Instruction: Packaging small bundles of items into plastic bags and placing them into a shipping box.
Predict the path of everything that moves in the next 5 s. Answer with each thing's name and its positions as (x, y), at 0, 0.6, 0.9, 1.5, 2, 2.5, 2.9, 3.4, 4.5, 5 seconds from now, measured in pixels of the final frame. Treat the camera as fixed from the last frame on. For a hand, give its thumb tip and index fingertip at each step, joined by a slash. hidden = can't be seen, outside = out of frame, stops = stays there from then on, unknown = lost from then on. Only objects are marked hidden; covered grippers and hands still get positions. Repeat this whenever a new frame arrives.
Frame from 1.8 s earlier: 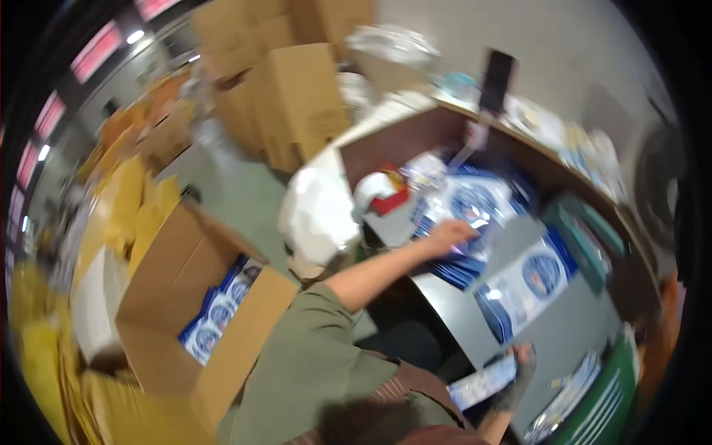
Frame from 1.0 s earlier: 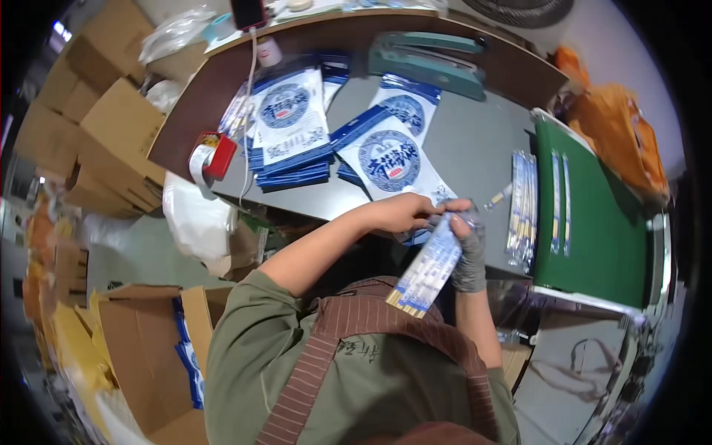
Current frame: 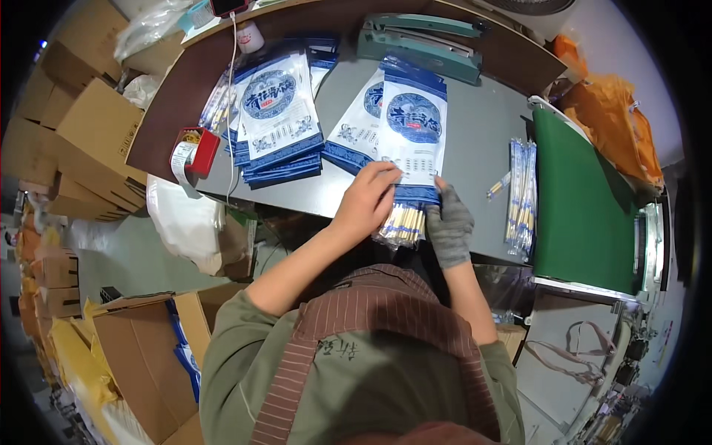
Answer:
blue and white printed plastic bag: (413, 131) (447, 214) (452, 150) (369, 100) (363, 105) stops
blue and white printed plastic bag: (276, 109) (276, 109) (276, 109) (276, 109) (276, 109) (276, 109) (276, 109) (276, 109) (264, 99) (276, 141)
bundle of wrapped chopsticks: (404, 220) (448, 238) hidden hidden hidden hidden hidden hidden hidden hidden
bundle of wrapped chopsticks: (521, 198) (521, 198) (521, 198) (517, 180) (508, 198) (470, 189) (482, 158) (409, 246) (413, 252) (412, 254)
left hand: (392, 203)/(398, 180) (393, 224)/(420, 211) (429, 39)/(462, 40) (371, 160)/(372, 135) (515, 176)/(496, 145) (502, 152)/(471, 133) (489, 187)/(465, 109) (381, 223)/(380, 214) (283, 156)/(279, 137) (281, 222)/(288, 204)
right hand: (428, 209)/(437, 187) (497, 260)/(499, 222) (545, 87)/(528, 79) (506, 194)/(532, 183) (514, 190)/(530, 192) (489, 156)/(487, 149) (487, 153)/(506, 106) (405, 190)/(398, 192) (422, 196)/(414, 199) (423, 199)/(414, 204)

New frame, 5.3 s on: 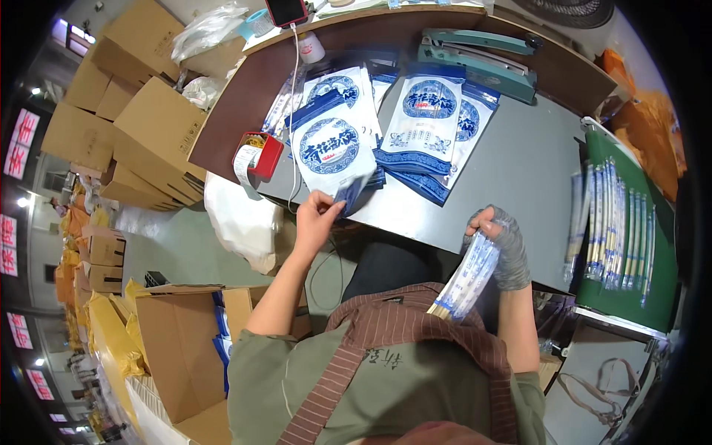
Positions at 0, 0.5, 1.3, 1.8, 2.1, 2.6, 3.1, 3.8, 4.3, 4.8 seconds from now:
blue and white printed plastic bag: (332, 152) (501, 184) (477, 233) (498, 218) (582, 227) (496, 32) (423, 105) (333, 259) (215, 328) (238, 300)
bundle of wrapped chopsticks: (467, 276) (483, 282) (443, 308) (441, 297) (588, 224) hidden hidden hidden hidden hidden
left hand: (340, 206)/(336, 197) (476, 222)/(477, 219) (452, 300)/(467, 292) (428, 277)/(439, 252) (531, 177)/(547, 157) (407, 10)/outside (391, 145)/(401, 131) (310, 317)/(260, 267) (212, 327)/(219, 317) (219, 319)/(223, 320)
right hand: (487, 222)/(478, 226) (502, 234)/(493, 228) (455, 310)/(471, 285) (475, 299)/(485, 270) (619, 247)/(614, 198) (572, 78)/(556, 46) (450, 169)/(446, 152) (369, 214)/(363, 217) (256, 286)/(249, 253) (496, 262)/(499, 255)

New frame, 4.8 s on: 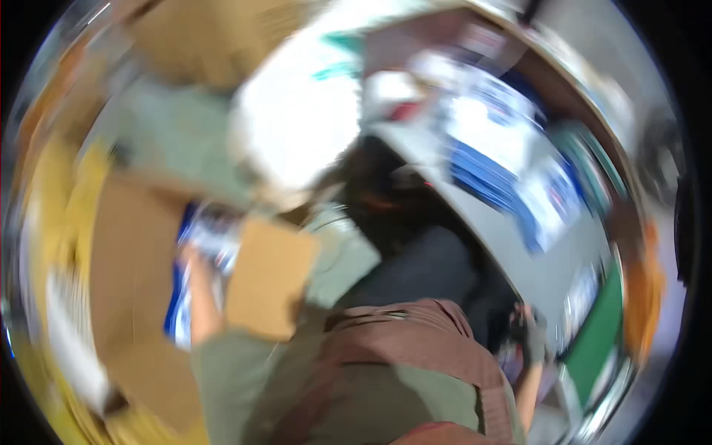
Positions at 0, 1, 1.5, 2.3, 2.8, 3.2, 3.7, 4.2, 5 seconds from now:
blue and white printed plastic bag: (489, 120) (489, 120) (489, 120) (489, 120) (489, 120) (475, 117) (472, 141) (500, 144) (537, 219)
bundle of wrapped chopsticks: (578, 303) (563, 267) (618, 268) (534, 270) (540, 288) (541, 294) (539, 302) (544, 322) (517, 315)
left hand: (179, 252)/(182, 253) (566, 256)/(571, 221) (592, 300)/(612, 239) (516, 297)/(515, 290) (481, 219)/(486, 200) (444, 172)/(456, 153) (434, 216)/(454, 202) (499, 210)/(501, 200) (538, 272)/(546, 267)
right hand: (523, 304)/(522, 299) (563, 289)/(570, 299) (597, 255)/(603, 243) (545, 245)/(534, 234) (547, 263)/(536, 254) (548, 268)/(539, 262) (552, 277)/(543, 271) (560, 296)/(550, 287) (518, 276)/(517, 269)

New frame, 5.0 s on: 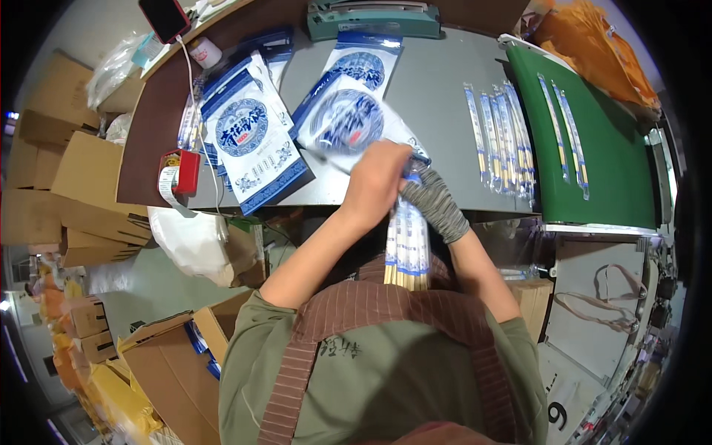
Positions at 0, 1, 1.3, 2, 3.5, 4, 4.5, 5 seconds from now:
blue and white printed plastic bag: (356, 125) (401, 93) outside (368, 110) hidden hidden hidden hidden
bundle of wrapped chopsticks: (503, 142) (503, 142) (503, 142) (503, 142) (503, 142) (498, 128) (430, 135) (442, 105)
left hand: (400, 170)/(404, 157) (380, 22)/outside (315, 17)/outside (394, 169)/(392, 148) (173, 353)/(167, 356) (495, 127)/(467, 87) (407, 114)/(378, 94) (461, 95)/(415, 68)
right hand: (397, 188)/(397, 179) outside outside (413, 151)/(409, 129) (515, 217)/(529, 203) (485, 167)/(505, 144) (505, 127)/(521, 133) (390, 105)/(373, 91)

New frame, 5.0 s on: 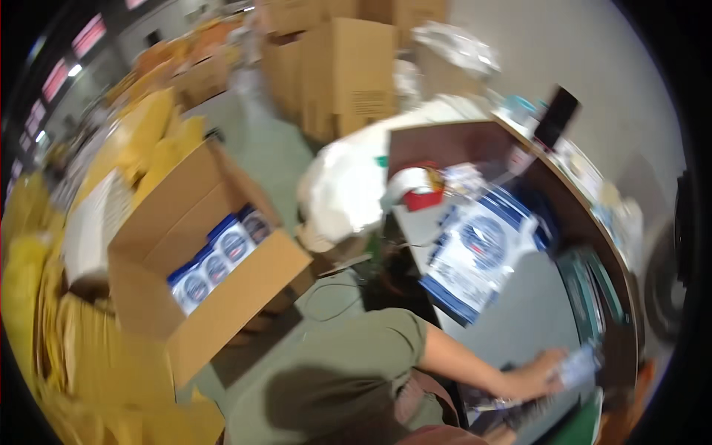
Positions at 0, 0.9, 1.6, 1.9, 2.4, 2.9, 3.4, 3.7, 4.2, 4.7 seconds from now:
blue and white printed plastic bag: (476, 254) (476, 254) (467, 241) (467, 249) (486, 298) (485, 350) (486, 355) (555, 355) (530, 310) (518, 312)
bundle of wrapped chopsticks: (545, 380) (463, 387) (469, 393) (466, 399) (458, 389) (421, 399) (431, 404) hidden hidden hidden
bundle of wrapped chopsticks: (534, 428) (534, 428) (534, 428) (534, 428) (534, 428) (534, 428) (534, 428) (534, 428) (534, 428) (528, 412)
left hand: (555, 386)/(561, 345) (452, 363)/(468, 348) (418, 288)/(432, 279) (436, 296)/(445, 286) (472, 351)/(477, 349) (428, 382)/(453, 380) (431, 374)/(455, 364) (578, 329)/(591, 324) (515, 326)/(521, 330) (518, 404)/(532, 380)
right hand: (527, 341)/(534, 325) (499, 361)/(492, 358) (504, 374)/(498, 364) (505, 379)/(498, 369) (482, 364)/(484, 352) (426, 410)/(438, 408) (446, 411)/(468, 397) (595, 397)/(595, 384) (544, 391)/(564, 383) (537, 416)/(546, 430)

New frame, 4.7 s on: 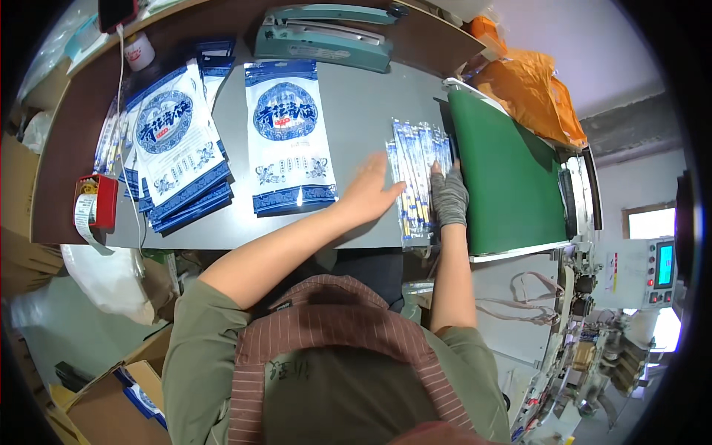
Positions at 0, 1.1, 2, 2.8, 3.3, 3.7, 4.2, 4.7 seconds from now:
blue and white printed plastic bag: (175, 138) (175, 138) (175, 138) (171, 118) (309, 145) (365, 142) (386, 167) (374, 209)
bundle of wrapped chopsticks: (419, 178) (406, 161) (357, 252) (354, 264) (396, 272) (373, 261) (387, 278) (363, 296)
left hand: (401, 185)/(385, 154) (423, 142)/(394, 125) (348, 256)/(345, 236) (195, 159)/(195, 162) (343, 205)/(349, 198) (350, 197)/(348, 193) (357, 218)/(358, 208) (350, 287)/(361, 279)
right hand: (433, 167)/(456, 163) (407, 143)/(402, 137) (353, 203)/(341, 197) (362, 207)/(349, 203) (404, 223)/(394, 212) (358, 207)/(357, 203) (375, 225)/(364, 220) (359, 297)/(358, 283)

